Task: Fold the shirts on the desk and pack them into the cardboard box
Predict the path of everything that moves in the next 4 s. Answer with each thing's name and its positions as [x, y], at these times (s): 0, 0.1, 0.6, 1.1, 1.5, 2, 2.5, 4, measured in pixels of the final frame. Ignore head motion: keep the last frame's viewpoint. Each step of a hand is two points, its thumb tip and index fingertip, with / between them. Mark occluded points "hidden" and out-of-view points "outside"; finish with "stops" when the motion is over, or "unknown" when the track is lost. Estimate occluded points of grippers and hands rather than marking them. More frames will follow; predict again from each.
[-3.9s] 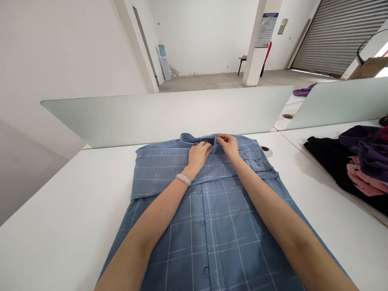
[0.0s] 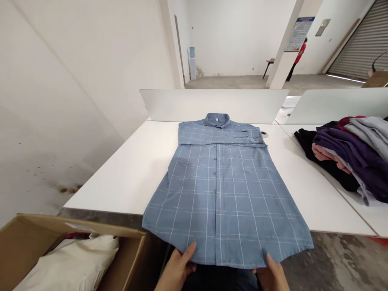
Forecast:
blue plaid shirt: [223, 182] [223, 182] [226, 196] [226, 180] [227, 157] [222, 156] [223, 155] [225, 152]
left hand: [194, 240]/[193, 245] [179, 234]/[180, 232] [170, 282]/[171, 272] [169, 187]/[167, 186] [192, 119]/[191, 119] [182, 137]/[183, 137] [175, 157]/[171, 156] [169, 164]/[167, 165]
right hand: [265, 252]/[260, 257] [279, 250]/[271, 254] unknown

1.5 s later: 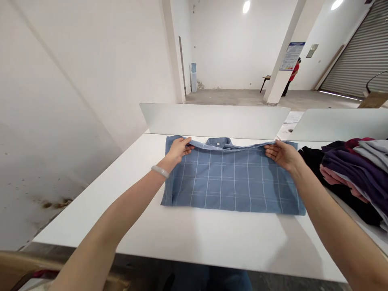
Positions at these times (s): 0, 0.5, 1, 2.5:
left hand: [193, 138]/[192, 137] [182, 155]/[182, 154] [172, 178]/[168, 176] [166, 187]/[163, 187]
right hand: [274, 141]/[268, 147] [258, 160]/[256, 158] [265, 173]/[263, 172] [219, 191]/[221, 198]

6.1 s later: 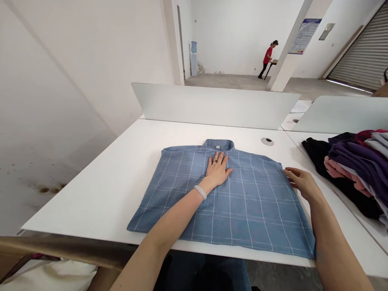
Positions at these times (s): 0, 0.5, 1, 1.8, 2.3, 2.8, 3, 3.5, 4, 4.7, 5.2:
blue plaid shirt: [223, 194] [223, 194] [223, 194] [226, 197] [228, 190] [185, 187] [186, 190] [187, 185] [189, 188] stops
left hand: [232, 169]/[227, 156] [223, 162]/[221, 153] [223, 166]/[218, 155] [229, 169]/[223, 156] [222, 215]/[223, 196] [214, 278]/[211, 233] [214, 278]/[211, 234] [196, 281]/[200, 237] [176, 275]/[186, 241] [155, 207]/[149, 200] [144, 219]/[131, 227]
right hand: [282, 171]/[282, 170] [280, 175]/[280, 178] [289, 191]/[286, 185] [292, 183]/[290, 182] unknown

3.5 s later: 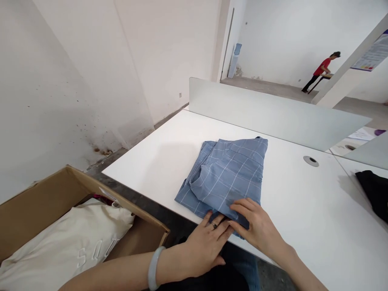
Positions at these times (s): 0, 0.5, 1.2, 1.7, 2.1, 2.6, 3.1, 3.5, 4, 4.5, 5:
blue plaid shirt: [227, 178] [228, 181] [230, 183] [228, 183] [227, 184] [228, 187] [228, 190] [228, 192] [227, 195] [228, 193] [221, 188]
left hand: [228, 263]/[235, 228] [213, 250]/[225, 226] [204, 188]/[195, 181] [194, 194]/[183, 197] [188, 203]/[186, 191] [194, 196]/[188, 191] [194, 199]/[194, 197] [193, 200]/[195, 197] [193, 206]/[193, 211] [192, 209]/[186, 218] [173, 194]/[174, 186]
right hand: [231, 219]/[227, 209] [249, 235]/[238, 222] [246, 233]/[238, 224] [250, 234]/[239, 221] [252, 235]/[249, 231] [252, 228]/[249, 231] [210, 161]/[200, 165] [230, 151]/[226, 152] [215, 153]/[219, 155] [216, 155]/[216, 156] [208, 144]/[205, 140]

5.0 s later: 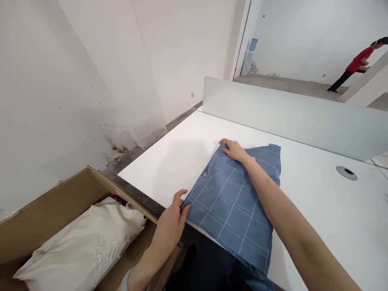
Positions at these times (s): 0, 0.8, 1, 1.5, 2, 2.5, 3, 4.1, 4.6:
blue plaid shirt: [236, 198] [241, 197] [247, 195] [257, 201] [257, 202] [255, 203] [254, 199] [261, 203] [258, 203]
left hand: [188, 204]/[188, 195] [203, 201]/[207, 190] [212, 209]/[214, 195] [225, 226]/[226, 213] [278, 161]/[278, 148] [280, 153]/[277, 151] [272, 139]/[267, 147] [240, 170]/[237, 159] [217, 205]/[210, 194]
right hand: [223, 149]/[220, 144] [253, 268]/[262, 253] [281, 263]/[282, 257] [305, 266]/[311, 274] [308, 269]/[299, 263] [309, 274]/[305, 272] [310, 274]/[305, 270] [311, 273]/[305, 271] [309, 200]/[302, 189]

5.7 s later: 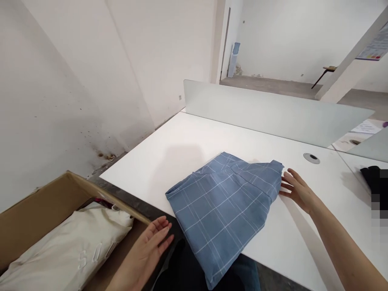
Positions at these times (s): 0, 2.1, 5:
blue plaid shirt: [224, 206] [8, 272] hidden
left hand: [164, 223]/[162, 215] outside [324, 214]/[322, 205]
right hand: [282, 172]/[288, 168] [62, 237]/[70, 229] unknown

